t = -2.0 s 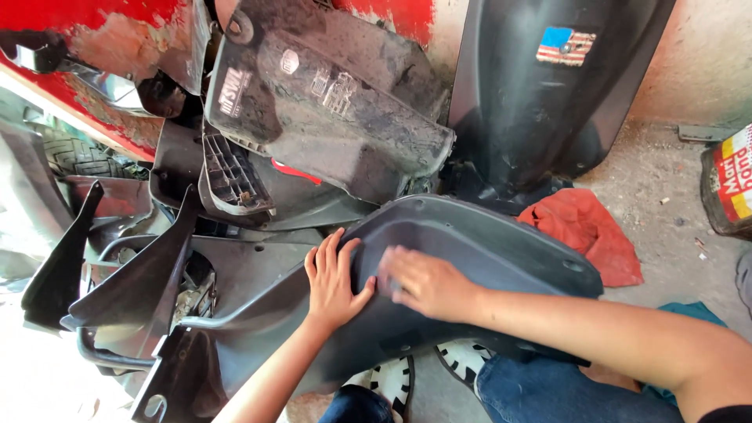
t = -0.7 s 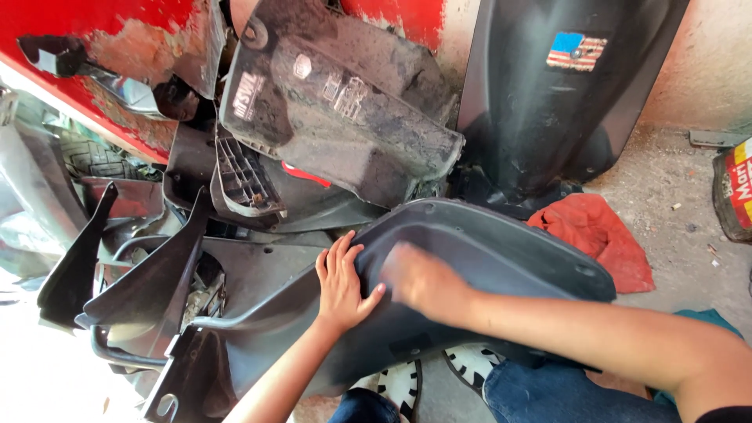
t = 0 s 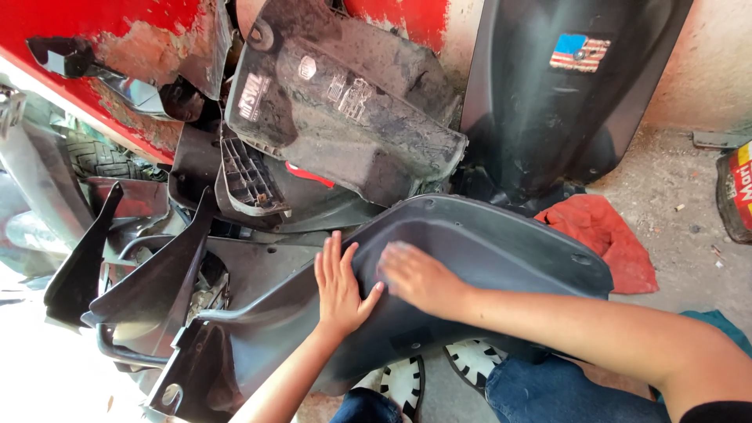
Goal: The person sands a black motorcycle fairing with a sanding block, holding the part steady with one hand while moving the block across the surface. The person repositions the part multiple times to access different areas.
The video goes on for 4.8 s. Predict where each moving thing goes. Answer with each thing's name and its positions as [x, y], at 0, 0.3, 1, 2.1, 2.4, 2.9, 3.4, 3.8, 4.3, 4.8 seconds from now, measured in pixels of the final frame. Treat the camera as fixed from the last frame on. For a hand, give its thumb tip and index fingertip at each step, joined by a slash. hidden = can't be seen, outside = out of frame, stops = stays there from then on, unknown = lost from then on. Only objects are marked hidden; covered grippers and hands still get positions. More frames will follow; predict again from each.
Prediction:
small folded sandpaper pad: [390, 261] [413, 228] [387, 240] [430, 238] [414, 286] [435, 243] [426, 276] [431, 281] [436, 242] [413, 253]
left hand: [384, 282]/[352, 243] [373, 278]/[341, 244] [370, 284]/[346, 257] stops
right hand: [393, 282]/[387, 261] [404, 257]/[400, 243] [385, 275]/[374, 255] [430, 275]/[418, 250] [423, 303]/[409, 283] [434, 275]/[424, 258] [438, 296]/[426, 277] [441, 296]/[428, 281] [439, 283]/[425, 263] [420, 272]/[415, 244]

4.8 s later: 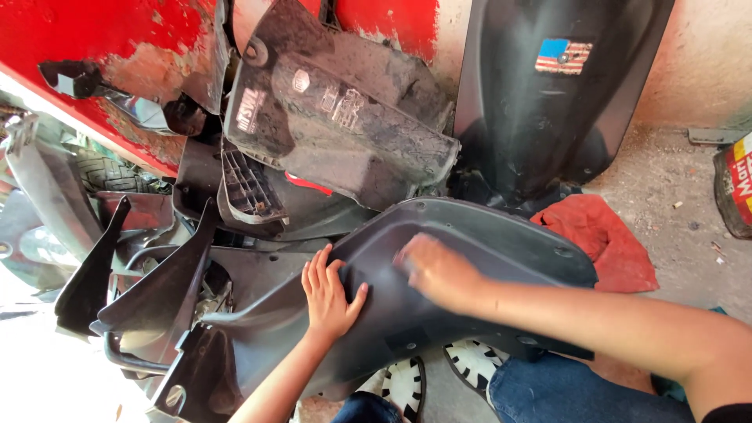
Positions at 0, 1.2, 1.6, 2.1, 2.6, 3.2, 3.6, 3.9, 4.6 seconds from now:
small folded sandpaper pad: [409, 256] [402, 271] [419, 274] [437, 246] [429, 279] [449, 255] [450, 259] [456, 258] [462, 258]
right hand: [416, 275]/[411, 247] [411, 290]/[400, 261] [425, 296]/[414, 270] [437, 275]/[425, 252] [439, 300]/[424, 279] [448, 288]/[440, 267] [453, 287]/[448, 263] [456, 290]/[446, 270] [462, 304]/[455, 271]

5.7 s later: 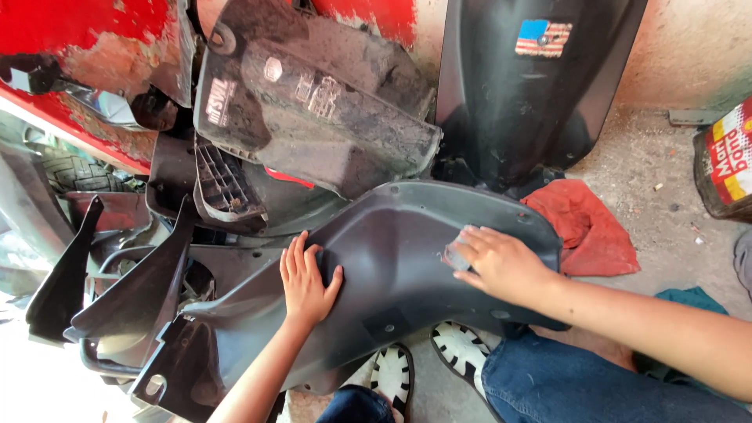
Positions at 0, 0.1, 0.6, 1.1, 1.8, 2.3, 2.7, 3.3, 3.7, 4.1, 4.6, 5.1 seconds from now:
small folded sandpaper pad: [461, 249] [455, 269] [452, 279] [464, 254] [484, 261] [485, 277] [513, 261] [507, 265] [520, 255] [529, 259] [496, 287] [500, 250]
right hand: [457, 286]/[453, 263] [457, 293]/[456, 263] [458, 306]/[447, 278] [463, 284]/[461, 264] [484, 292]/[472, 262] [488, 303]/[475, 278] [508, 292]/[503, 271] [509, 299]/[497, 271] [513, 285]/[505, 265] [523, 284]/[511, 267] [502, 307]/[491, 277] [497, 288]/[487, 257]

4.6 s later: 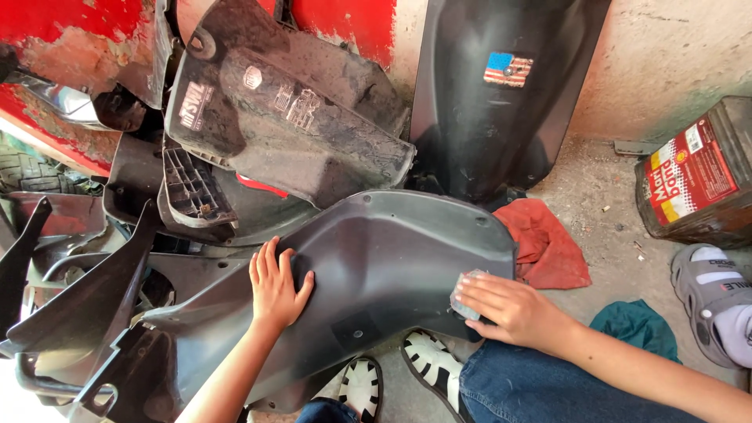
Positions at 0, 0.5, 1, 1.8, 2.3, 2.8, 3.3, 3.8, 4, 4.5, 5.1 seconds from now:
black plastic motorcycle fairing: [327, 294] [328, 292] [327, 295] [329, 296] [328, 300] [330, 301] [331, 299] [333, 304] stops
small folded sandpaper pad: [468, 295] [471, 260] [446, 288] [431, 271] [426, 262] [414, 286] [409, 268] [409, 254] [388, 290] [395, 256] [379, 278]
left hand: [311, 272]/[289, 248] [311, 273]/[289, 250] [311, 273]/[289, 251] [313, 275]/[291, 252] [313, 277]/[291, 254] [314, 278]/[291, 255] [315, 280]/[293, 257] [318, 283]/[296, 259] stops
right hand: [473, 314]/[463, 285] [468, 296]/[459, 267] [452, 305]/[443, 278] [433, 304]/[423, 275] [425, 285]/[420, 259] [418, 301]/[409, 275] [413, 297]/[401, 273] [407, 280]/[402, 255] [397, 308]/[383, 284] [395, 291]/[383, 269] [387, 296]/[375, 277]

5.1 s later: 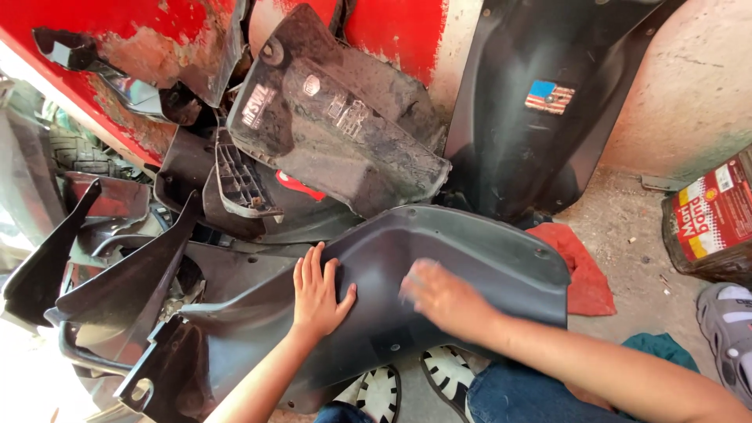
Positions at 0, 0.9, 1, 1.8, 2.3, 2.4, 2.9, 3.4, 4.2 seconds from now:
small folded sandpaper pad: [414, 283] [402, 283] [400, 296] [393, 278] [381, 285] [385, 264] [398, 244] [398, 246] [379, 280]
right hand: [420, 301]/[410, 281] [410, 302]/[397, 281] [404, 319]/[388, 297] [399, 298]/[384, 279] [386, 302]/[371, 287] [387, 294]/[372, 278] [394, 274]/[381, 257] [394, 273]/[382, 259] [382, 299]/[367, 279]

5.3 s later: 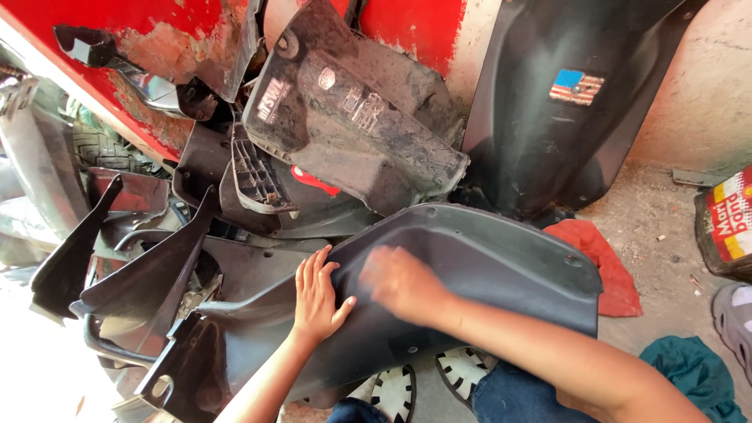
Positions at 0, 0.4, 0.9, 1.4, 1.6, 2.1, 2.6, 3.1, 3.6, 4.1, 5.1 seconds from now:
black plastic motorcycle fairing: [382, 309] [383, 310] [384, 310] [385, 310] [383, 308] [382, 307] [379, 311] [374, 302] stops
small folded sandpaper pad: [374, 270] [352, 290] [353, 312] [398, 273] [404, 306] [419, 313] [478, 256] [490, 256] [441, 239] [449, 233] [463, 219]
left hand: [357, 296]/[334, 264] [355, 300]/[332, 264] [353, 298]/[332, 265] [356, 296]/[334, 266] [355, 295]/[332, 265] [354, 290]/[333, 262] [355, 274]/[330, 245] [362, 274]/[331, 238] stops
right hand: [377, 286]/[369, 270] [360, 307]/[352, 288] [365, 331]/[353, 314] [401, 315]/[385, 294] [412, 322]/[399, 297] [426, 335]/[410, 309] [496, 249]/[488, 246] [497, 284]/[491, 263] [466, 252]/[457, 239] [433, 258]/[420, 249] [488, 244]/[463, 219]

